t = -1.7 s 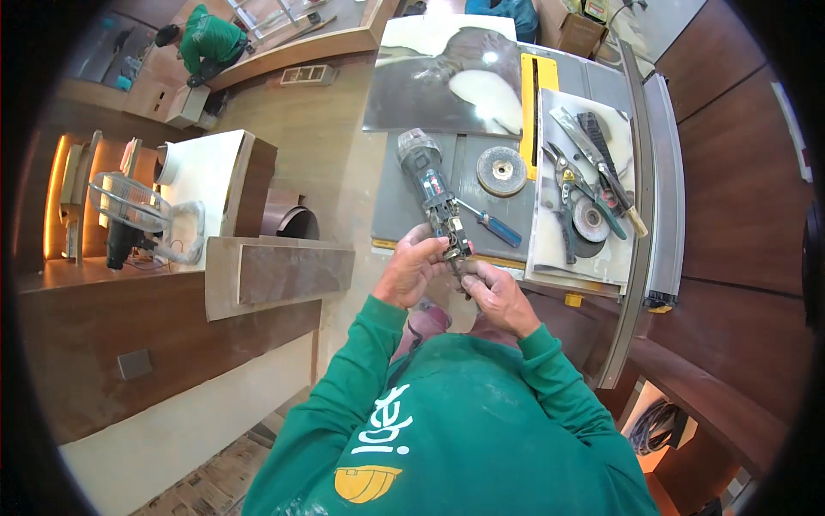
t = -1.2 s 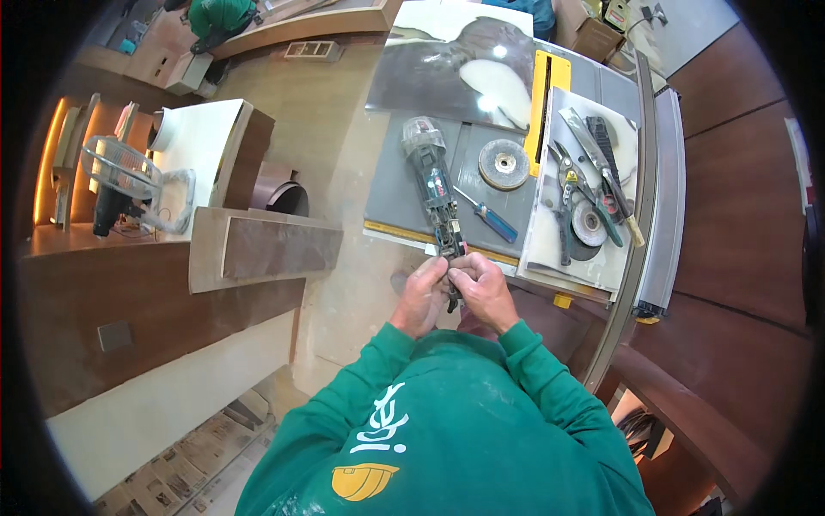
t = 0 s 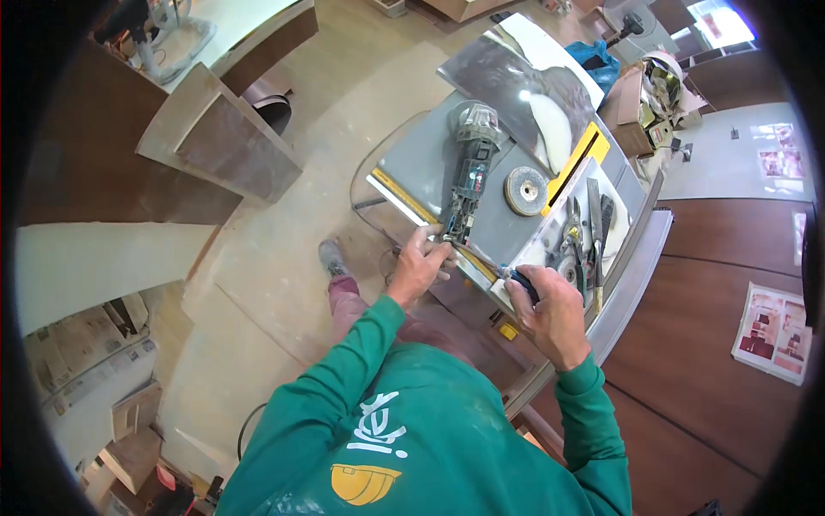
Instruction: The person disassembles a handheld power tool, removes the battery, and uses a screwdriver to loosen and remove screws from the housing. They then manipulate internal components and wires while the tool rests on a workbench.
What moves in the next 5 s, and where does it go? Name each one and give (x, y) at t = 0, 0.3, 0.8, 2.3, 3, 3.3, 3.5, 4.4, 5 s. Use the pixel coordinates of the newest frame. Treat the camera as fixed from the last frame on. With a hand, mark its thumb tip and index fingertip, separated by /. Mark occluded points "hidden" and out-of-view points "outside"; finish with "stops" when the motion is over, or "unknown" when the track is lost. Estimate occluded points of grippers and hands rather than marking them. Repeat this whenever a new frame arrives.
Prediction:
angle grinder with opened housing: (472, 173) (472, 172) (475, 171) (486, 177) (492, 181) stops
blue-handled screwdriver: (504, 272) (502, 271) (499, 274) (486, 263) (492, 264) (492, 281) (486, 265) (487, 274) (487, 260)
left hand: (449, 243)/(445, 233) (451, 242)/(445, 232) (453, 243)/(448, 234) (457, 249)/(456, 242) (460, 255)/(457, 249) (461, 256)/(459, 249) (462, 256)/(459, 248) (459, 264)/(458, 250) (460, 264)/(460, 252)
right hand: (513, 285)/(522, 272) (510, 285)/(521, 272) (507, 292)/(518, 276) (491, 267)/(500, 269) (504, 277)/(518, 276) (497, 290)/(508, 295) (485, 290)/(511, 287) (496, 283)/(513, 291) (494, 272)/(512, 272)

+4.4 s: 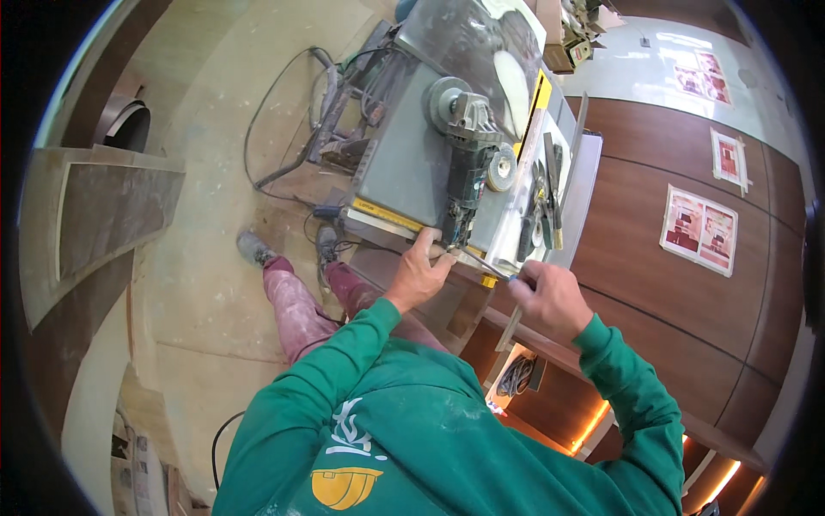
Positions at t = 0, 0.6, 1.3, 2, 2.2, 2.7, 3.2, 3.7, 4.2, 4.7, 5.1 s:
angle grinder with opened housing: (468, 166) (462, 161) (451, 157) (469, 164) (495, 171) (518, 208) (502, 262) (503, 266) (509, 266) stops
blue-handled screwdriver: (507, 279) (508, 271) (521, 215) (473, 197) stops
left hand: (452, 255)/(442, 237) (451, 252)/(439, 235) (441, 243)/(433, 225) (465, 248)/(450, 227) (484, 254)/(473, 239) (510, 264)/(540, 236) (500, 291)/(513, 248) (516, 274)/(521, 253) (519, 269)/(525, 251) (516, 266)/(526, 252) (510, 269)/(518, 256)
right hand: (516, 285)/(529, 286) (516, 279)/(530, 275) (527, 231)/(540, 225) (474, 232)/(459, 212) (496, 228)/(481, 225) (542, 266)/(528, 259) (542, 297)/(535, 293) (549, 296)/(544, 293) (544, 295)/(549, 290) (545, 288)/(551, 281) (543, 296)/(553, 287)

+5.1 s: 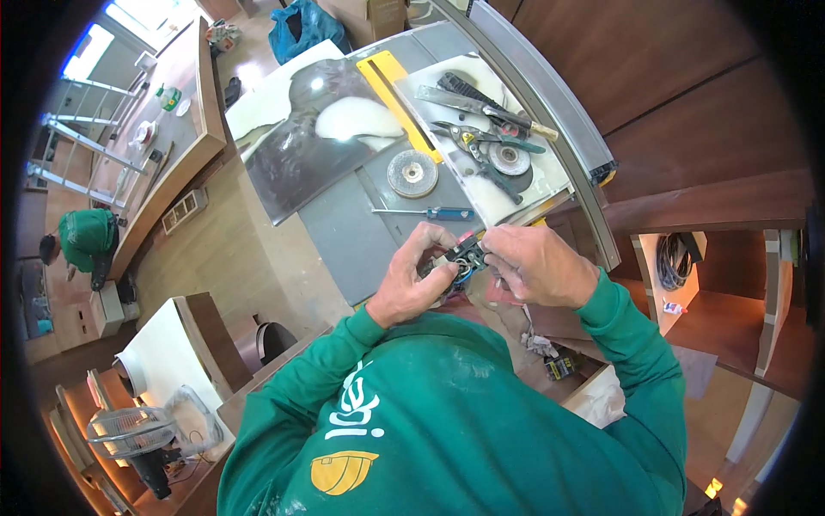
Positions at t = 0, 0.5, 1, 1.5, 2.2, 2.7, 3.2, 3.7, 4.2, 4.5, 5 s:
angle grinder with opened housing: (436, 277) (424, 284) (413, 277) (403, 261) (397, 246) (397, 246) (396, 244) (385, 241) (377, 251) (380, 248) (393, 254)
blue-handled screwdriver: (427, 212) (427, 212) (442, 200) (523, 159) (466, 167) (446, 163) (459, 151) hidden hidden hidden (372, 195)
left hand: (448, 269)/(451, 248) (463, 252)/(470, 232) (451, 240)/(457, 213) (436, 225)/(448, 204) (432, 207)/(445, 189) (433, 205)/(447, 185) (431, 204)/(447, 182) (418, 187)/(426, 168) (400, 199)/(409, 175) (424, 210)/(440, 188) (428, 233)/(450, 197)
right hand: (494, 262)/(490, 250) (480, 191)/(475, 184) (462, 208)/(456, 190) (550, 140)/(570, 96) (474, 180)/(498, 133) (459, 188)/(444, 132) (454, 161)/(465, 114) (460, 236)/(460, 216) (377, 215)/(376, 201) (458, 238)/(458, 227) (472, 215)/(472, 214)

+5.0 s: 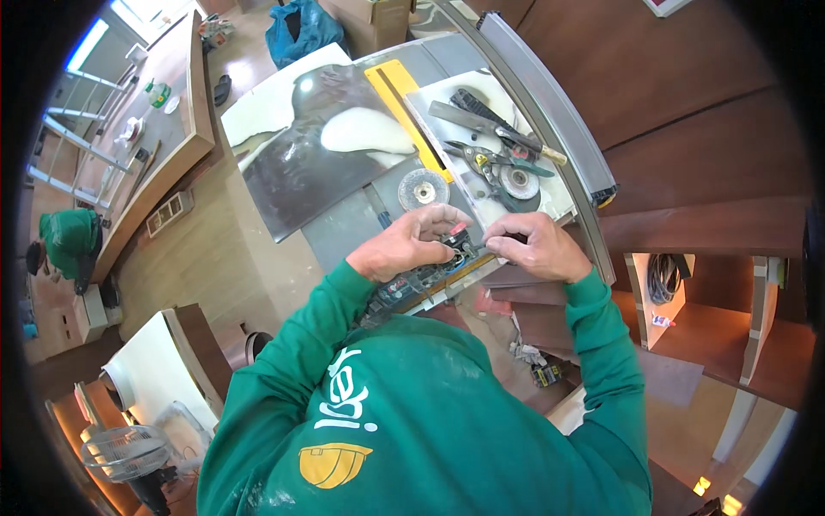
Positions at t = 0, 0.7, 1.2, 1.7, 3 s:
angle grinder with opened housing: (412, 280) (419, 277) (414, 272) (421, 277) (415, 263)
left hand: (450, 261)/(470, 224) (449, 255)/(469, 222) (448, 252)/(459, 219) (451, 258)/(462, 219) (453, 233)/(462, 215)
right hand: (493, 244)/(492, 242) (489, 250)/(491, 244) (476, 239)/(477, 233) (486, 253)/(487, 246) (471, 233)/(471, 226)

